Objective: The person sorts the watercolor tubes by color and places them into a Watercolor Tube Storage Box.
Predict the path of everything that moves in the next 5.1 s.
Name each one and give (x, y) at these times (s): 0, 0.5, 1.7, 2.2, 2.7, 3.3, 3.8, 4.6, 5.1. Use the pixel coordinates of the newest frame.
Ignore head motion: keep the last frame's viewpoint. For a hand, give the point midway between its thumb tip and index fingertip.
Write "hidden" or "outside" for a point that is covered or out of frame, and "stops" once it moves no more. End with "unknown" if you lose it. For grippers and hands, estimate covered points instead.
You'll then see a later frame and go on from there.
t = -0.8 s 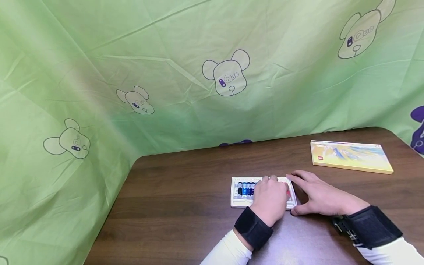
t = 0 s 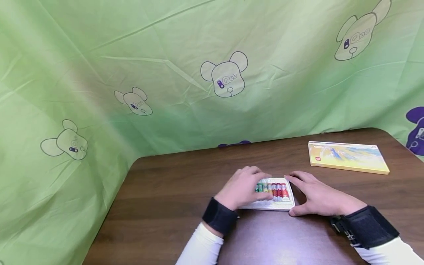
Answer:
yellow watercolor box sleeve: (348, 157) (348, 157) (348, 157) (348, 157) (348, 157) (346, 158) (348, 171) (341, 179) (329, 186)
left hand: (277, 190) (243, 195) (240, 197) stops
right hand: (291, 196) (291, 196) (291, 196) (308, 178) (350, 161) (365, 160) (367, 173) (362, 183) (348, 192)

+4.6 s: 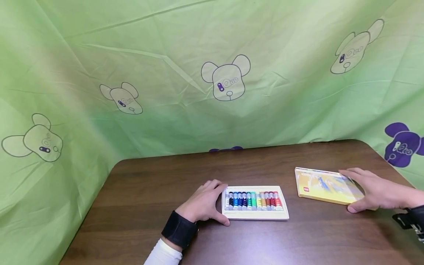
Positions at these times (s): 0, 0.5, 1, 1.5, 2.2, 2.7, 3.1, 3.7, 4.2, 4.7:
white tray of watercolor tubes: (254, 202) (254, 202) (247, 197) (243, 201) (229, 217) (231, 216) (232, 209) (233, 210) (232, 210) (236, 212)
yellow watercolor box sleeve: (331, 186) (320, 193) (314, 196) (307, 198) (292, 211) (288, 214) (287, 208) (286, 207) (284, 210) (281, 212)
left hand: (233, 205) (231, 205) (228, 205) (224, 208) (209, 224) (210, 222) (208, 213) (206, 212) (207, 213) (210, 215)
right hand: (351, 191) (339, 199) (332, 201) (323, 202) (307, 213) (302, 215) (303, 209) (310, 208) (299, 211) (295, 213)

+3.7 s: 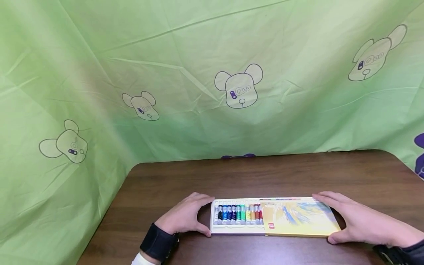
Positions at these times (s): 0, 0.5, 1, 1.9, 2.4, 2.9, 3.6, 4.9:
white tray of watercolor tubes: (244, 216) (244, 217) (248, 219) (254, 220) (248, 219) hidden hidden hidden
yellow watercolor box sleeve: (300, 217) (298, 219) (294, 222) (292, 222) (288, 220) (275, 219) (274, 219) (268, 222)
left hand: (217, 217) (218, 218) (221, 220) (240, 222) (247, 222) (248, 220) (247, 218) (242, 227)
right hand: (326, 220) (314, 222) (310, 223) (308, 224) (303, 222) (289, 221) (291, 221) (288, 223)

